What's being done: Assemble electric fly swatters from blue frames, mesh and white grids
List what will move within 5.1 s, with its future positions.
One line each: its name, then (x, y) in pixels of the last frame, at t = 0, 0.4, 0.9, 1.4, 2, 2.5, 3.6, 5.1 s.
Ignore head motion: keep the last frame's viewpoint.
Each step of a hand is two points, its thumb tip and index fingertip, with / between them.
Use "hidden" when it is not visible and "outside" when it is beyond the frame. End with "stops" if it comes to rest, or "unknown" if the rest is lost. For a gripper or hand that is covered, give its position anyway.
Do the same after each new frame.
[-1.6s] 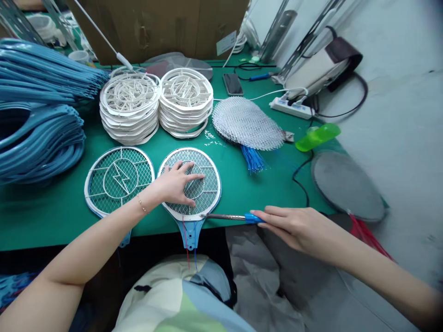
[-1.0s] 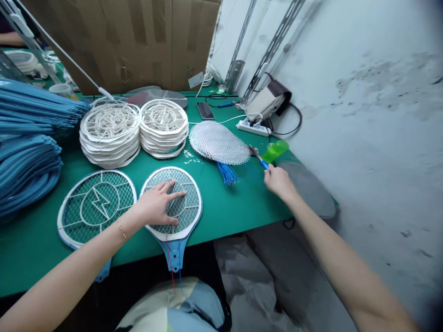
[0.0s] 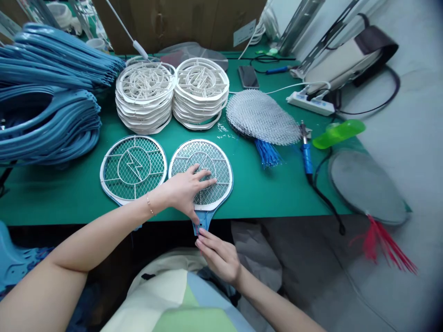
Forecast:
blue swatter half with metal mesh and white grid: (201, 176) (201, 176) (199, 167) stops
left hand: (198, 223)/(218, 181) (199, 227)/(219, 183) (201, 214)/(216, 171) (201, 218)/(217, 171) (211, 209)/(217, 171) (209, 210)/(217, 171) (209, 178)/(210, 154) (146, 221)/(146, 181)
right hand: (202, 249)/(195, 243) (202, 247)/(196, 243) (204, 231)/(199, 231) (202, 233)/(198, 233) (208, 231)/(200, 226) (212, 232)/(205, 224) (230, 199)/(229, 205) (151, 234)/(143, 236)

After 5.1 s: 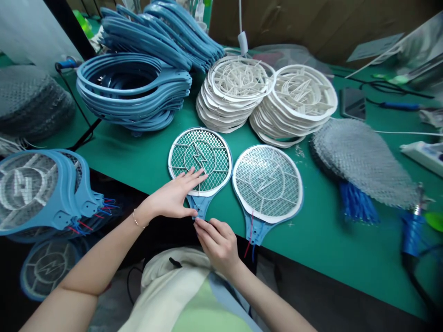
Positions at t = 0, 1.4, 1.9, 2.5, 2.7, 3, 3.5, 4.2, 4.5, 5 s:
blue swatter frame with white lightning grid: (200, 163) (243, 175) (279, 175) (266, 179) (267, 177) (266, 179) (265, 180) (277, 181) stops
left hand: (197, 214)/(210, 176) (214, 170)/(217, 162) (255, 164)/(246, 158) (242, 167)/(239, 159) (240, 165)/(239, 159) (239, 167)/(239, 161) (237, 166)/(237, 160) (265, 205)/(277, 185) (271, 208)/(283, 186) (273, 176)/(266, 145)
right hand: (199, 230)/(192, 228) (335, 205)/(314, 197) (338, 185)/(316, 178) (307, 188)/(305, 178) (308, 187)/(307, 178) (304, 189)/(304, 179) (304, 188)/(303, 179) (259, 200)/(286, 180) (289, 180)/(312, 164) (295, 165)/(305, 152)

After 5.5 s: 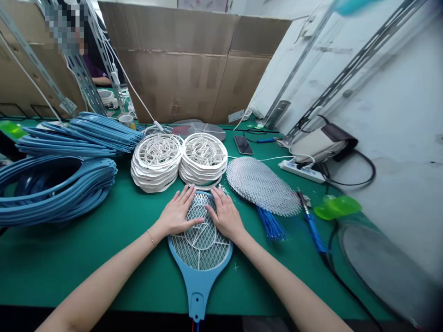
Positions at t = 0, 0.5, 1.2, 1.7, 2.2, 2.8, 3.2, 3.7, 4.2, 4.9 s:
blue swatter frame with white lightning grid: (201, 231) (201, 231) (201, 231) (201, 231) (201, 231) (201, 231) (200, 240) (206, 313) (196, 298) outside
left hand: (203, 219)/(198, 189) (210, 228)/(204, 193) (204, 235)/(194, 204) (204, 235)/(194, 204) (201, 220)/(191, 192) (203, 215)/(199, 192) (181, 221)/(176, 206) (138, 274)/(153, 253) (148, 293)/(126, 247) outside
right hand: (206, 205)/(208, 192) (203, 211)/(204, 194) (218, 203)/(225, 188) (213, 226)/(231, 205) (215, 209)/(221, 190) (207, 207)/(208, 191) (219, 225)/(223, 212) (293, 299)/(268, 275) (247, 320)/(236, 316) outside

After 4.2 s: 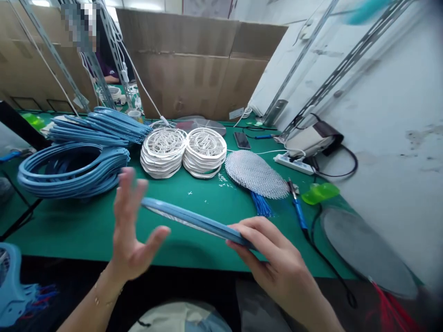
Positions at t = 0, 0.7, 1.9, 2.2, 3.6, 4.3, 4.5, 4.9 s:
blue swatter frame with white lightning grid: (201, 224) (181, 308) (176, 317) (174, 318) (181, 315) (190, 297) (184, 302) (184, 304)
left hand: (170, 220)/(158, 186) (188, 266)/(186, 278) (192, 278)/(182, 294) (194, 280)/(186, 298) (197, 279)/(199, 282) (185, 297)/(190, 276) (188, 285)/(194, 282) (189, 286)/(193, 287)
right hand: (234, 238)/(227, 233) (200, 273)/(189, 263) (200, 286)/(190, 277) (201, 286)/(191, 278) (210, 286)/(200, 281) (210, 281)/(201, 272) (208, 284)/(195, 278) (206, 286)/(194, 280)

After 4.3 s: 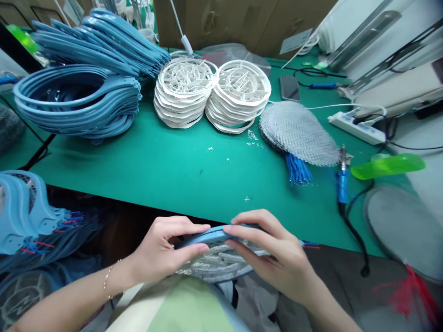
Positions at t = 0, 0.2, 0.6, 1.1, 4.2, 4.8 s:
blue swatter frame with white lightning grid: (216, 253) (210, 258) (209, 259) (226, 250) outside outside
left hand: (205, 248)/(211, 230) (209, 238)/(216, 236) (210, 239)/(213, 239) (206, 235)/(210, 229) (28, 251)/(36, 251) (90, 131)/(80, 126)
right hand: (234, 238)/(227, 228) (232, 240)/(222, 234) (229, 242)/(220, 236) (238, 234)/(230, 214) (74, 121)/(72, 113) unknown

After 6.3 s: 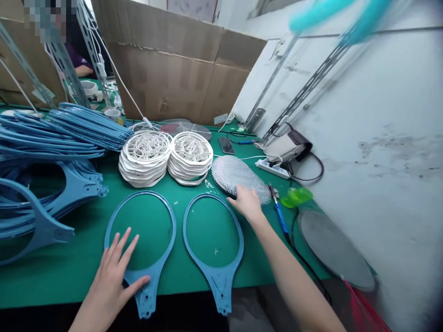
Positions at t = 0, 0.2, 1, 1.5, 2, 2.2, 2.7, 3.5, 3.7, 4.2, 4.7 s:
left hand: (147, 266)/(141, 233) (153, 259)/(152, 231) (160, 253)/(163, 233) (156, 250)/(157, 232) (160, 251)/(162, 232) (162, 252)/(164, 232) (165, 253)/(168, 234) (159, 256)/(163, 238) (159, 257)/(162, 237) (147, 261)/(151, 239) (139, 271)/(145, 246)
right hand: (230, 195)/(235, 188) (237, 191)/(237, 191) (241, 198)/(242, 185) (252, 200)/(258, 203) (254, 191)/(258, 195) (253, 185)/(255, 189) (247, 191)/(243, 190) (238, 196)/(239, 190) (241, 195)/(242, 192) (237, 197)/(234, 184) (242, 186)/(240, 185)

